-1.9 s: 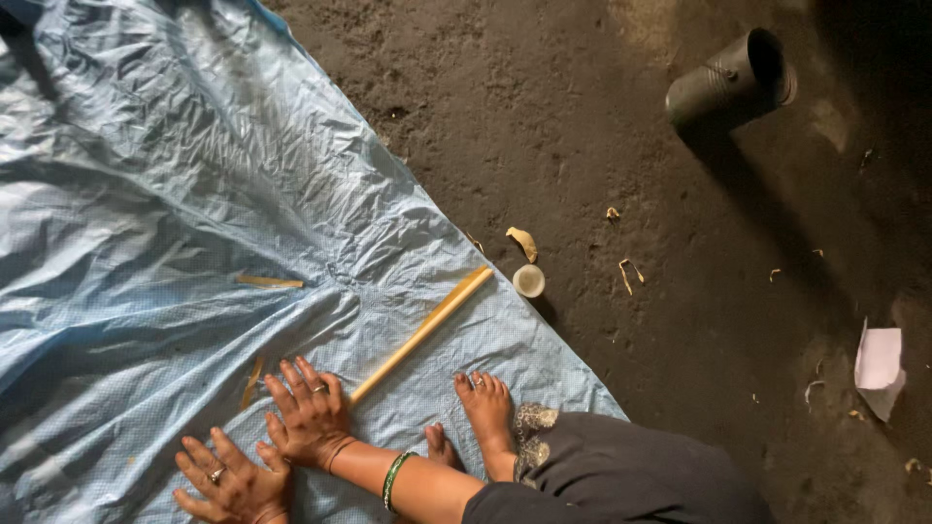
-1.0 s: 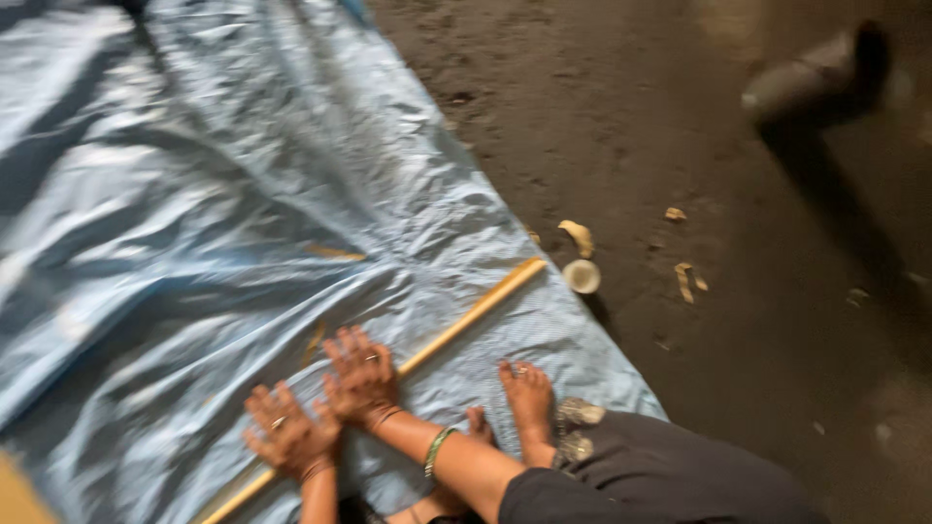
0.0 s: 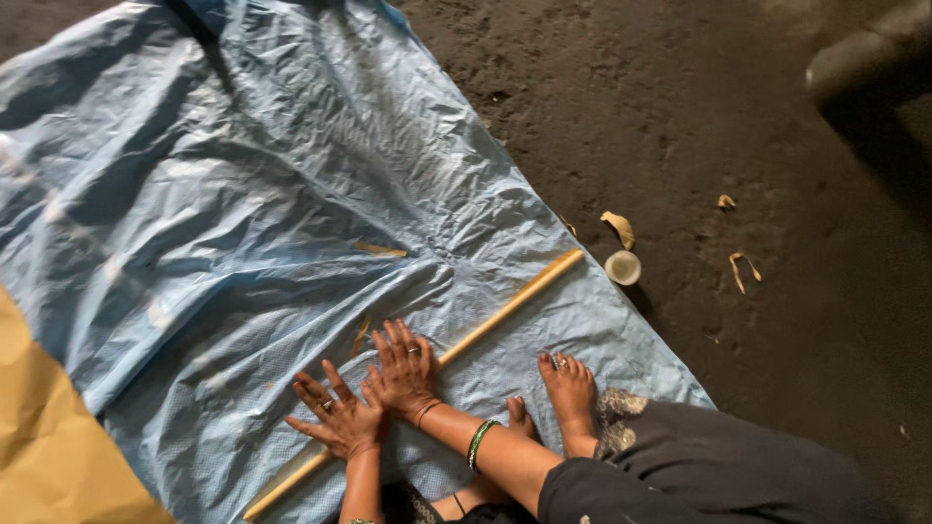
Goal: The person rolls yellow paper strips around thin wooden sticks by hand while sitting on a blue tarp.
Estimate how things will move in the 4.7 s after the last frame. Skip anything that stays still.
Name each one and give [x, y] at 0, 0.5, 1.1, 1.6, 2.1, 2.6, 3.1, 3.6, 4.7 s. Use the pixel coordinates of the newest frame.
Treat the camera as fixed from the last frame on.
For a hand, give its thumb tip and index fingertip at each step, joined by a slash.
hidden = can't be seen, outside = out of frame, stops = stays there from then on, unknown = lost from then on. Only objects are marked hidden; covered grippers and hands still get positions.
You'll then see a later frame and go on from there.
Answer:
rolled yellow paper stick: [412, 381] [407, 369] [395, 329] [390, 338] [379, 345] [411, 380] [442, 389] [438, 385] [430, 331]
left hand: [365, 379]/[325, 359] [353, 361]/[315, 343] [332, 326]/[287, 315] [333, 324]/[285, 316] [367, 361]/[334, 351] [377, 401]/[368, 392] [392, 385]/[355, 376] [248, 330]/[272, 280] [347, 323]/[297, 315]
right hand: [370, 368]/[377, 331] [366, 360]/[371, 322] [325, 307]/[337, 263] [330, 315]/[337, 274] [385, 354]/[377, 318] [404, 387]/[407, 346] [422, 396]/[431, 355] [417, 393]/[425, 352] [379, 315]/[389, 275]

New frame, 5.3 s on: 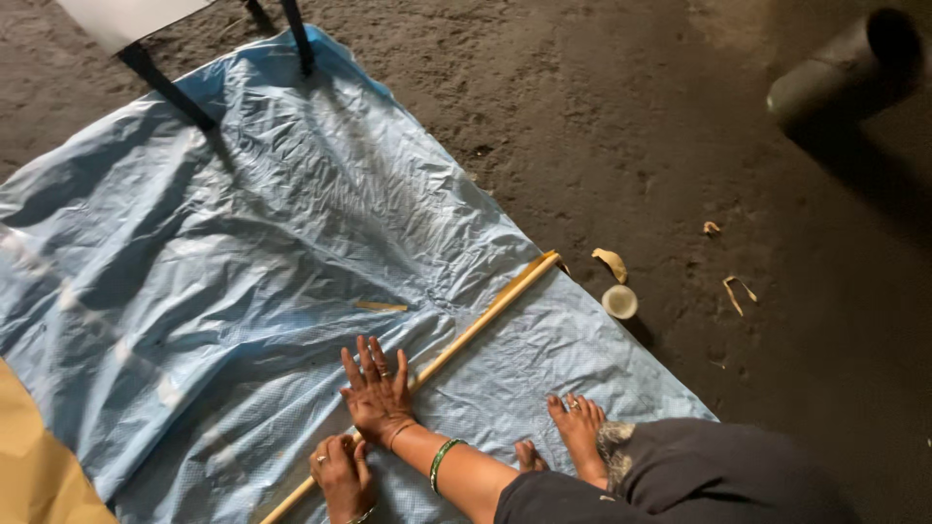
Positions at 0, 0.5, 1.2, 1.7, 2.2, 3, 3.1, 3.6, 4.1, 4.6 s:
rolled yellow paper stick: [408, 390] [400, 400] [427, 451] [422, 428] [416, 447] [388, 434] [384, 454] [388, 429] [396, 439] [425, 481]
left hand: [356, 444]/[347, 439] [361, 435]/[346, 436] [385, 492]/[374, 488] [385, 466]/[363, 468] [383, 493]/[360, 489] [372, 452]/[350, 457] [363, 478]/[340, 482] [363, 464]/[340, 467] [365, 469]/[343, 470] [394, 520]/[378, 519]
right hand: [343, 391]/[344, 350] [341, 396]/[352, 355] [378, 434]/[381, 393] [357, 409]/[363, 371] [386, 435]/[396, 393] [389, 397]/[399, 356] [447, 378]/[455, 343] [445, 315]/[461, 283] [457, 349]/[461, 310] [487, 360]/[492, 325]

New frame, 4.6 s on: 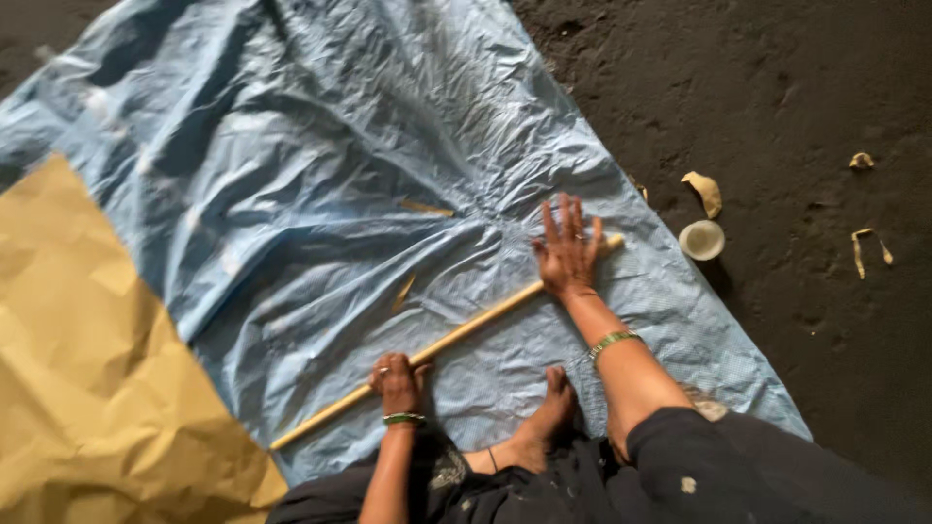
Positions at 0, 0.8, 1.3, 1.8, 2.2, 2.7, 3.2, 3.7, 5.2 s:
rolled yellow paper stick: [449, 339] [449, 353] [426, 332] [432, 329] [431, 341] [422, 328] [429, 333] [405, 326] [426, 328]
left hand: [423, 363]/[407, 358] [428, 367]/[410, 365] [424, 343]/[402, 341] [432, 332]/[407, 326] [434, 343]/[411, 341] [432, 328]/[411, 327] [434, 327]/[416, 320] [413, 330]/[407, 309] [420, 330]/[410, 322]
right hand: [532, 236]/[547, 198] [521, 288]/[536, 248] [486, 217]/[510, 181] [488, 269]/[508, 235] [483, 265]/[497, 230] [460, 228]/[481, 196] [439, 311]/[466, 281] [405, 282]/[427, 246] [400, 277]/[412, 240]

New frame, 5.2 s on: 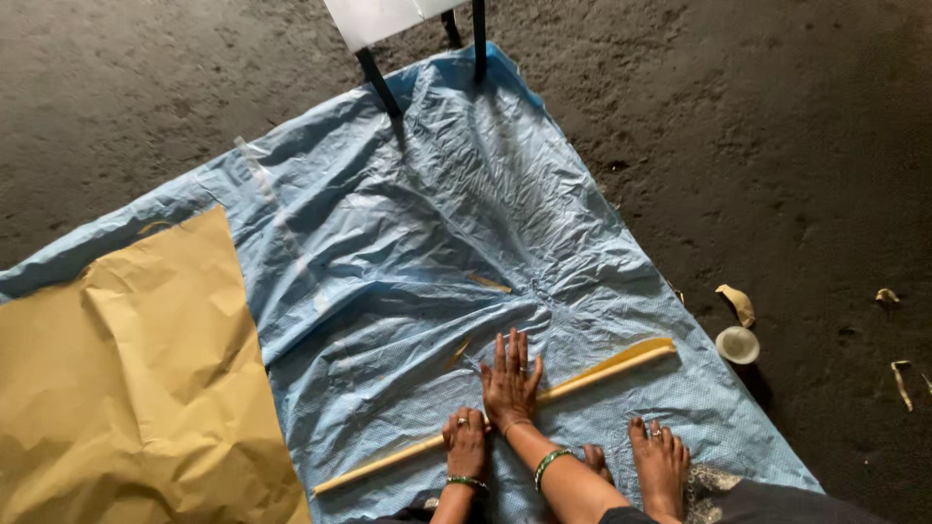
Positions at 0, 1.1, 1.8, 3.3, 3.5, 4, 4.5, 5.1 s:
rolled yellow paper stick: [497, 418] [504, 425] [494, 414] [499, 441] [498, 423] [486, 394] [496, 406] [489, 406]
left hand: [488, 423]/[481, 413] [504, 432]/[487, 420] [485, 402]/[484, 393] [515, 434]/[507, 423] [509, 422]/[505, 413] [487, 396]/[487, 384] [493, 405]/[492, 399] [492, 412]/[491, 399]
right hand: [485, 364]/[501, 335] [509, 381]/[524, 351] [493, 369]/[510, 337] [524, 414]/[543, 386] [518, 392]/[534, 362] [482, 329]/[499, 298] [512, 370]/[533, 343] [497, 347]/[512, 318]

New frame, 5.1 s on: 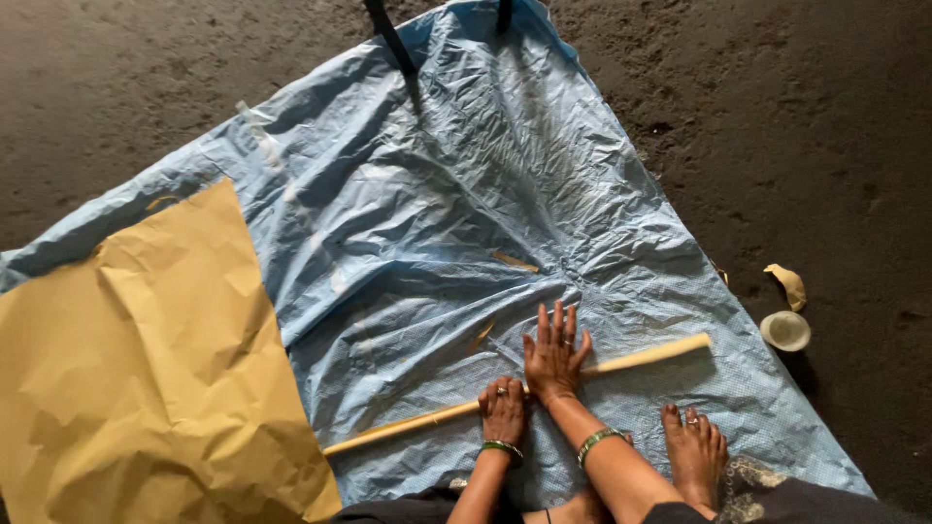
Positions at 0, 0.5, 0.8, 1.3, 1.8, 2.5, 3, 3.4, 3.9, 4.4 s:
rolled yellow paper stick: [518, 393] [512, 386] [500, 434] [521, 423] [524, 417] [514, 420] [505, 425] [491, 430] stops
left hand: [520, 396]/[519, 384] [529, 378]/[526, 370] [523, 420]/[522, 406] [470, 409]/[424, 398] [467, 406]/[427, 390] [460, 409]/[426, 390] [463, 411]/[429, 391] [461, 411]/[426, 391] [461, 414]/[427, 393] [455, 422]/[421, 401]
right hand: [529, 337]/[544, 306] [531, 335]/[546, 307] [533, 396]/[549, 369] [531, 391]/[544, 363] [529, 392]/[543, 362] [506, 386]/[527, 354] [478, 412]/[484, 369] [470, 391]/[492, 349] [303, 382]/[275, 311] [438, 506]/[420, 422]

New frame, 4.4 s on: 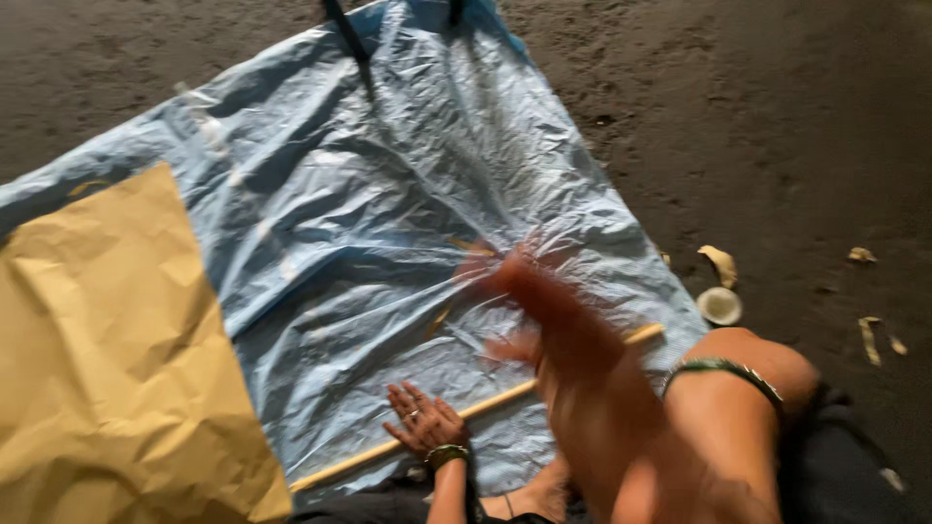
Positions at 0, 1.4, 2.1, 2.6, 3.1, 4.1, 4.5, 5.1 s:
rolled yellow paper stick: [478, 408] hidden hidden [472, 389] stops
right hand: [457, 463]/[431, 383] [528, 446]/[510, 381] outside/[387, 512] [399, 416]/[379, 325] [533, 52]/[561, 30] [464, 357]/[474, 322] [461, 354]/[469, 320] [458, 341]/[473, 308]

